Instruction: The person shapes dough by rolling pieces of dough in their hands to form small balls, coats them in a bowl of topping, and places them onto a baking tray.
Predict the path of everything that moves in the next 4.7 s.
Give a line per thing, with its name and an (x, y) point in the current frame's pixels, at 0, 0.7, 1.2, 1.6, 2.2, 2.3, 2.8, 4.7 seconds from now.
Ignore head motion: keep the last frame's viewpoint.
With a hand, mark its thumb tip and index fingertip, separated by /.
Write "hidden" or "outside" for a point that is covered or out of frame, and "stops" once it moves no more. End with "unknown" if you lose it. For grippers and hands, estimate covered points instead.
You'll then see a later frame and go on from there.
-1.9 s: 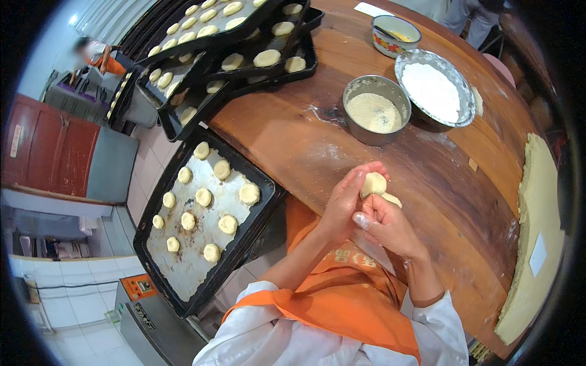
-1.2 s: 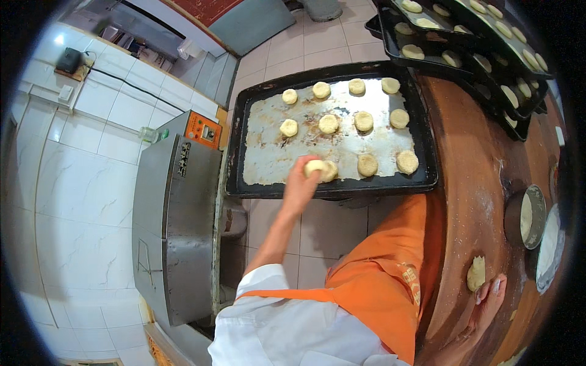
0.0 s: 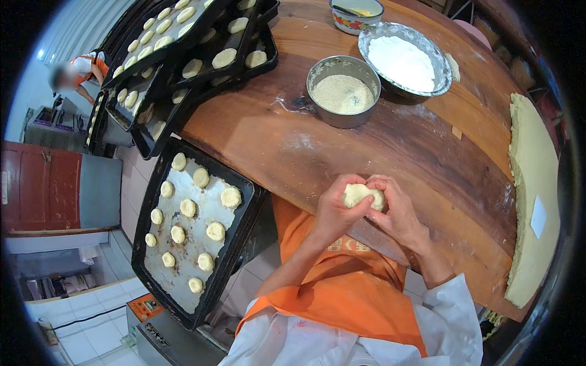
round dough ball: (361, 196) (365, 195) (363, 194) (384, 176) (353, 83) (347, 72) (346, 154) hidden
small dough piece: hidden (401, 171) (401, 171) (401, 171) (401, 171) (401, 171) (401, 171) (385, 173)
left hand: (370, 198)/(361, 179) (369, 190)/(365, 158) (346, 163)/(346, 141) (380, 191)/(387, 158) (343, 83)/(338, 76) (342, 76)/(338, 72) (333, 140)/(346, 132) (197, 217)/(193, 207)
right hand: (367, 211)/(372, 185) (383, 180)/(376, 148) (381, 176)/(360, 154) (410, 159)/(383, 140) (418, 177)/(406, 172) (426, 179)/(414, 174) (365, 206)/(376, 203) (380, 187)/(386, 165)

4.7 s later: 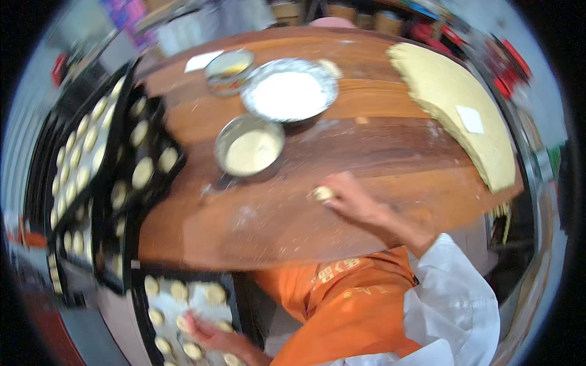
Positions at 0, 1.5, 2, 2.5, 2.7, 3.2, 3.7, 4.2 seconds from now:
small dough piece: (322, 193) (322, 218) (322, 220) (331, 214) (351, 211) (348, 186) stops
round dough ball: hidden hidden hidden hidden hidden hidden (416, 102) (369, 127)
white plastic dough scraper: (470, 119) (470, 119) (470, 119) (470, 119) (470, 89) (439, 101) (412, 86) (424, 91)
left hand: (200, 326)/(190, 319) (324, 210)/(319, 206) (324, 210)/(319, 206) (336, 210)/(328, 202) (350, 215)/(348, 200) (330, 176)/(331, 169) (341, 179)/(337, 172) (337, 168)/(333, 159)

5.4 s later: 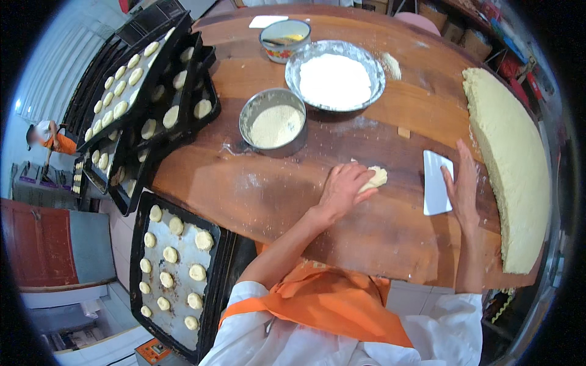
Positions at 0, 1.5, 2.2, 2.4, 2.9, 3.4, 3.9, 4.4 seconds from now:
round dough ball: (372, 178) hidden (299, 229) (281, 204) (308, 222) (317, 220) stops
left hand: (371, 196)/(371, 169) (322, 240)/(313, 215) (277, 257)/(276, 240) (274, 232)/(267, 214) (305, 232)/(282, 209) (320, 217)/(312, 201) (326, 216)/(318, 205) (312, 210)/(306, 201)
right hand: (447, 167)/(458, 143) (317, 231)/(316, 206) (308, 242)/(301, 225) (274, 194)/(274, 171) (319, 235)/(308, 204) (324, 228)/(316, 190) (320, 224)/(317, 185) (321, 235)/(313, 200)

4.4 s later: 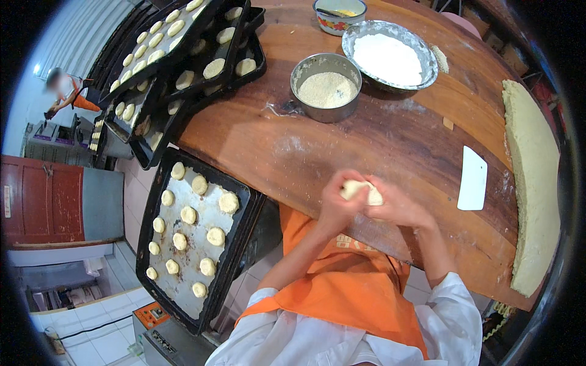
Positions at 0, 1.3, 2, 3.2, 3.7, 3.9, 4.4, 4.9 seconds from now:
round dough ball: (361, 192) (380, 174) (379, 182) (392, 180) (390, 201) (389, 212) (378, 181) (363, 110)
left hand: (359, 182)/(354, 172) (373, 200)/(376, 170) (375, 189)/(371, 168) (382, 203)/(387, 175) (378, 184)/(373, 137) (385, 202)/(383, 158) (379, 207)/(390, 185) (337, 85)/(328, 77)
right hand: (364, 211)/(359, 174) (388, 157)/(362, 148) (373, 198)/(387, 156) (401, 155)/(383, 144) (391, 180)/(385, 147) (407, 159)/(409, 124) (409, 163)/(377, 151) (410, 169)/(394, 160)

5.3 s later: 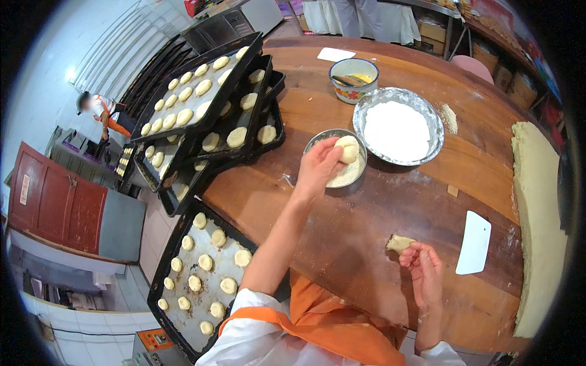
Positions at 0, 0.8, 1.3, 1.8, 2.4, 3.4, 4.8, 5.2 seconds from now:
round dough ball: (347, 149) (337, 231) (219, 289) (180, 322) stops
round dough ball: (400, 244) (400, 244) (400, 244) (400, 244) (400, 244) (368, 256) (354, 232) (341, 173)
left hand: (339, 151)/(341, 143) (313, 213)/(347, 213) (226, 286)/(218, 278) (179, 322)/(177, 323) (209, 291)/(201, 284) (370, 252)/(374, 243) (357, 241)/(354, 214) (342, 172)/(341, 155)
right hand: (422, 251)/(410, 246) (330, 249)/(340, 256) (347, 229)/(350, 239) (370, 219)/(373, 226) (419, 255)/(426, 238) (407, 258)/(410, 240) (394, 235)/(376, 220) (415, 249)/(403, 243)

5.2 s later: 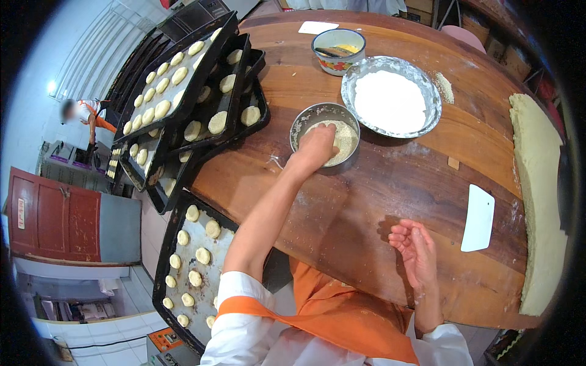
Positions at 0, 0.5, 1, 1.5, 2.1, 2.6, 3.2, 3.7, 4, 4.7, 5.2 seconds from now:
round dough ball: (333, 150) (340, 173) (356, 222) (276, 248) (205, 338) stops
small dough piece: (413, 232) (413, 232) (413, 232) (413, 232) (413, 232) (418, 226) (431, 223) (490, 232) (511, 223) stops
white plastic dough scraper: (478, 219) (478, 219) (478, 219) (478, 219) (478, 219) (478, 219) (478, 219) (478, 219) (477, 217) (470, 219) (439, 223)
left hand: (334, 149)/(331, 131) (323, 162)/(341, 153) (343, 214)/(365, 204) (284, 248)/(278, 232) (205, 338)/(198, 337) (221, 318)/(211, 314) (241, 300)/(230, 295) (311, 244)/(289, 226) (353, 241)/(342, 212) (355, 209)/(336, 181) (429, 260)/(428, 225)
right hand: (418, 228)/(404, 222) (417, 230)/(408, 227) (344, 248)/(360, 251) (435, 210)/(438, 217) (438, 190)/(441, 201) (419, 224)/(416, 207) (426, 216)/(423, 213) (492, 226)/(492, 219) (477, 225)/(496, 209) (468, 223)/(486, 188) (447, 226)/(461, 198)

